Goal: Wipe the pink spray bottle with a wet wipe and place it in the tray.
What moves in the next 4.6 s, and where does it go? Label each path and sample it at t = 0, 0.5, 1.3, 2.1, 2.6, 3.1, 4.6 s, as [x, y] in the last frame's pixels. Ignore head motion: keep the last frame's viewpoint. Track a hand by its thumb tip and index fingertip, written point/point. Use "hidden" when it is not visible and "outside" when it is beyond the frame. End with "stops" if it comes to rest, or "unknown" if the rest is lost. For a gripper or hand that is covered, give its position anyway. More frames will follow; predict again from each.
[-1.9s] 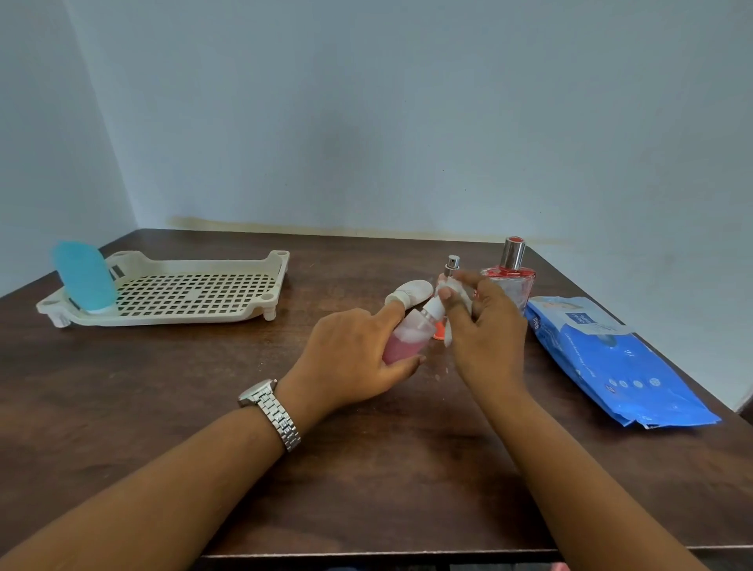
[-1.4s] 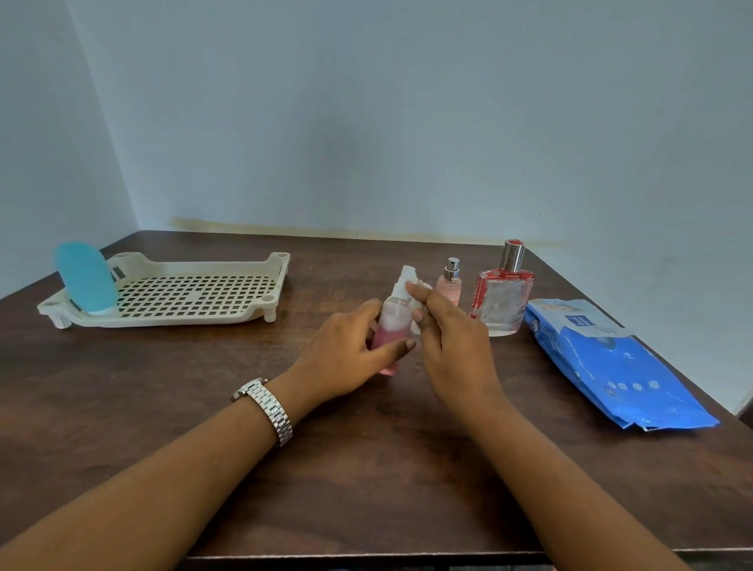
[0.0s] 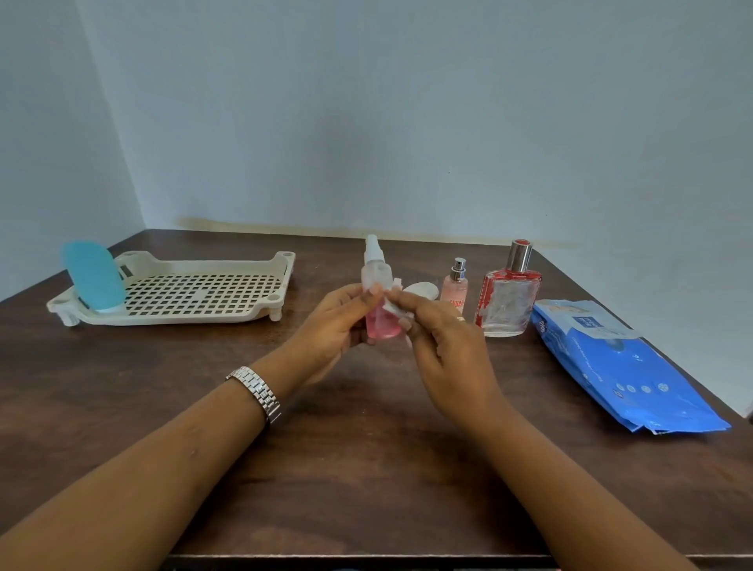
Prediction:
pink spray bottle: [379, 294] [393, 304] [383, 304] [384, 299] [407, 314] [386, 289] [396, 298]
white wet wipe: [397, 307] [389, 315] [388, 319] [401, 320] [425, 301] [420, 333] [429, 352]
left hand: [382, 283]/[400, 299] [390, 290]/[406, 319] [388, 290]/[400, 317] [385, 291]/[398, 282] [406, 308]/[424, 300] [380, 283]/[397, 277] [409, 311]/[393, 272]
right hand: [403, 318]/[388, 283] [402, 317]/[391, 301] [397, 326]/[387, 306] [400, 319]/[394, 307] [425, 298]/[424, 289] [418, 306]/[409, 299] [416, 318]/[410, 331]

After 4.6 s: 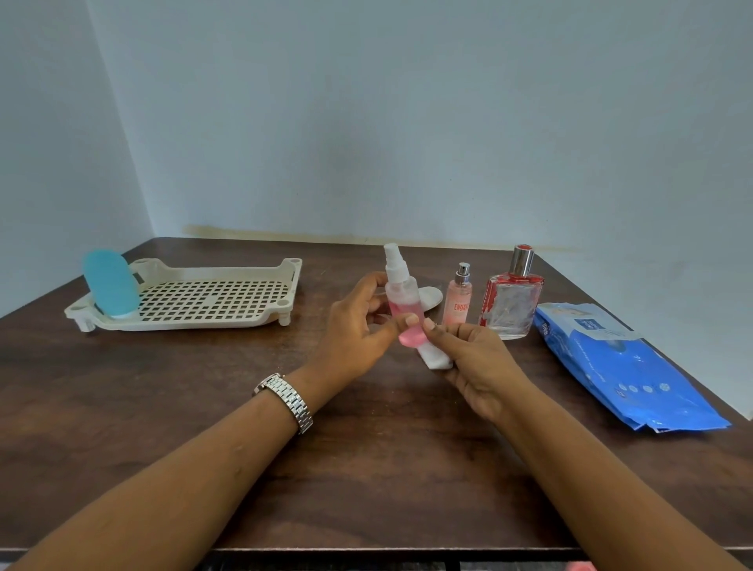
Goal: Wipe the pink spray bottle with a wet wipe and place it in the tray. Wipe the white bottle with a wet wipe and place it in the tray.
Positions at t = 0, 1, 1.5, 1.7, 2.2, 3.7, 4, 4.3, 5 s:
pink spray bottle: [404, 301] [158, 278] [153, 280] [151, 285] stops
white squeeze bottle: [428, 298] [428, 298] [428, 298] [428, 298] [428, 298] [388, 274] [389, 269] [382, 271] [385, 278]
white wet wipe: [435, 354] [294, 341] [266, 340] [270, 339] [281, 340] [425, 313] [408, 300] [411, 313] [412, 309]
left hand: [416, 315]/[399, 276] [169, 283]/[137, 258] [159, 284]/[105, 262] [156, 291]/[103, 272] [160, 302]/[108, 282] [388, 298]/[374, 290] [391, 292]/[381, 273] [391, 294]/[388, 280] [385, 300]/[391, 296]
right hand: [423, 322]/[416, 334] [289, 315]/[294, 313] [262, 317]/[265, 315] [267, 316]/[268, 315] [278, 313]/[282, 311] [427, 296]/[428, 291] [409, 279]/[407, 272] [406, 291]/[411, 282] [393, 311]/[393, 295]

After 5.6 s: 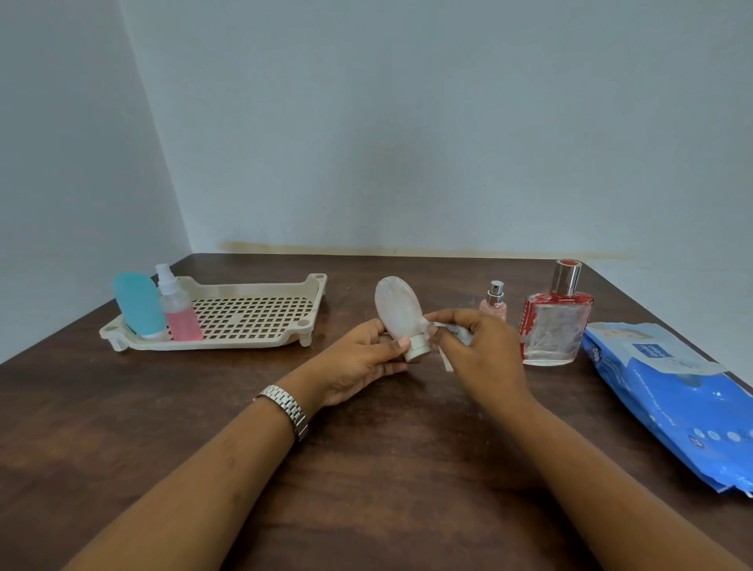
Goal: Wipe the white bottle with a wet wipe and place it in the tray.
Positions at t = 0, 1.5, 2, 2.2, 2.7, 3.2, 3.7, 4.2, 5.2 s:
white squeeze bottle: [402, 316] [404, 321] [404, 328] [402, 329] [410, 332] [407, 333] [408, 333] stops
white wet wipe: [451, 337] [433, 338] [436, 339] [426, 342] [436, 343] [438, 340] [442, 350] [434, 350] [454, 358]
left hand: [410, 342]/[421, 326] [418, 346]/[419, 331] [419, 360]/[424, 345] [419, 361]/[424, 346] [425, 367]/[426, 352] [423, 367]/[428, 353] [417, 369]/[427, 355] [425, 373]/[430, 354] [424, 371]/[432, 353]
right hand: [432, 324]/[425, 312] [426, 332]/[411, 322] [425, 333]/[409, 326] [420, 338]/[404, 332] [428, 343]/[408, 343] [426, 342]/[408, 342] [415, 351]/[419, 346] [404, 356]/[410, 352] [425, 346]/[445, 339]

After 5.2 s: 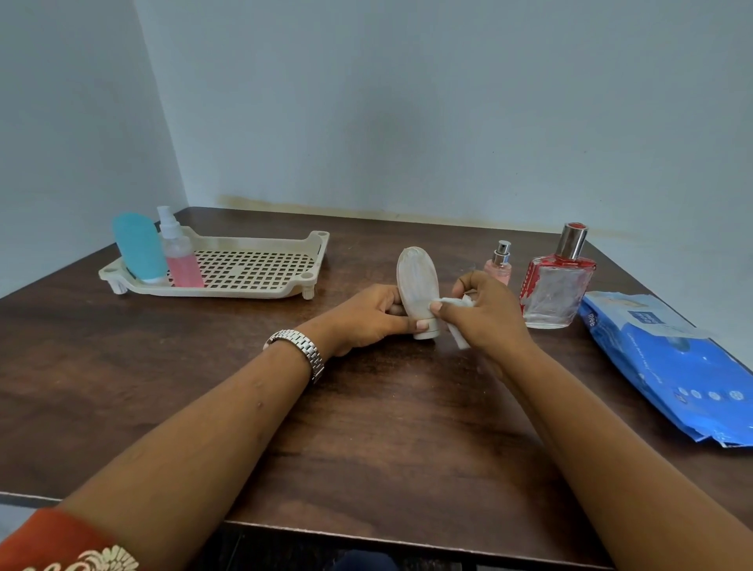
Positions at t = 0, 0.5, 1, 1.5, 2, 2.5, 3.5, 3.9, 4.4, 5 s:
white wet wipe: [456, 314] [454, 313] [460, 314] [462, 311] [478, 279] [461, 280] [441, 296] [431, 306] [427, 309] [423, 311]
left hand: [426, 327]/[433, 312] [427, 325]/[433, 310] [421, 331]/[431, 312] [421, 335]/[434, 324] [423, 327]/[429, 323] [422, 325]/[429, 323] [430, 329]/[436, 319] [436, 327]/[440, 319] [440, 329]/[433, 329] [441, 331]/[428, 333]
right hand: [429, 302]/[449, 295] [424, 304]/[434, 304] [427, 305]/[439, 289] [433, 291]/[439, 299] [462, 253]/[471, 256] [456, 277]/[444, 265] [435, 296]/[431, 281] [433, 301]/[423, 290] [435, 305]/[419, 297] [429, 314]/[410, 299]

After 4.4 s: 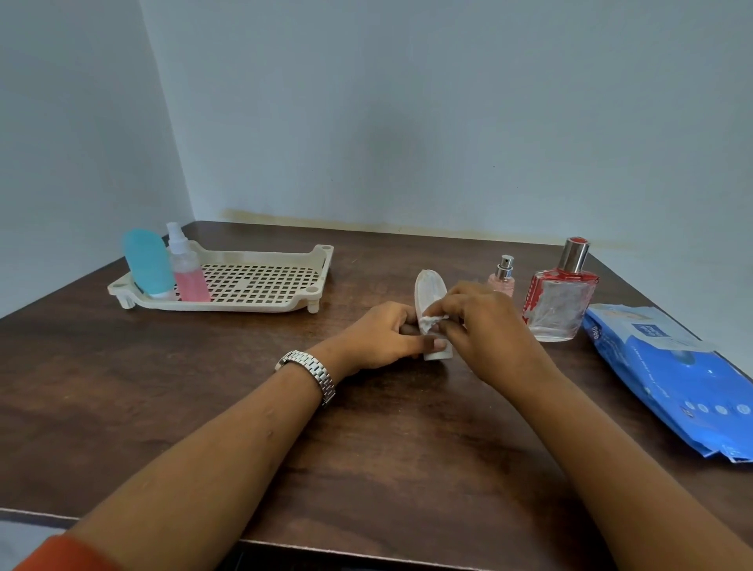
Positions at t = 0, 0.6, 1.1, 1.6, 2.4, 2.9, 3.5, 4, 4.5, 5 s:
white squeeze bottle: [431, 308] [432, 304] [433, 304] [434, 312] [435, 315] [435, 316] [436, 319] [430, 327] [432, 314] [434, 315]
white wet wipe: [432, 323] [428, 325] [427, 326] [442, 314] [456, 285] [448, 275] [435, 278] [421, 304] [449, 298] [442, 285]
left hand: [444, 343]/[437, 343] [446, 345]/[433, 346] [443, 343]/[427, 348] [434, 348]/[441, 334] stops
right hand: [440, 319]/[423, 310] [434, 328]/[414, 313] [434, 322]/[413, 317] [449, 315]/[432, 308] [457, 289]/[445, 274] [454, 278]/[442, 253] [447, 281]/[431, 263] [436, 316]/[422, 301] [457, 304]/[446, 291] [455, 291]/[445, 279]

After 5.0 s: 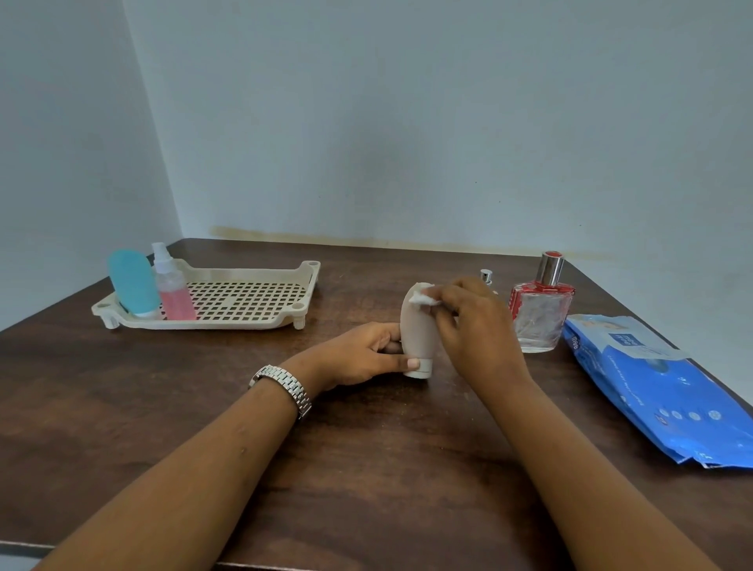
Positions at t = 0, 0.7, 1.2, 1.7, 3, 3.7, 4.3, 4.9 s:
white squeeze bottle: [418, 328] [420, 327] [415, 323] [405, 318] [406, 286] [393, 280] [401, 286] [416, 291]
white wet wipe: [424, 299] [420, 315] [410, 340] [410, 336] [439, 315] [447, 306] [443, 323] [427, 309]
left hand: [417, 363]/[430, 346] [421, 361]/[430, 344] [418, 364]/[428, 345] [411, 360]/[418, 332] [418, 314]/[420, 292] [411, 304]/[414, 287] [426, 318]/[410, 288] [437, 324]/[423, 305]
right hand: [436, 305]/[426, 294] [453, 339]/[425, 310] [428, 366]/[403, 346] [431, 340]/[407, 334] [446, 306]/[434, 304] [444, 310]/[447, 293] [432, 314]/[420, 307] [439, 311]/[433, 288]

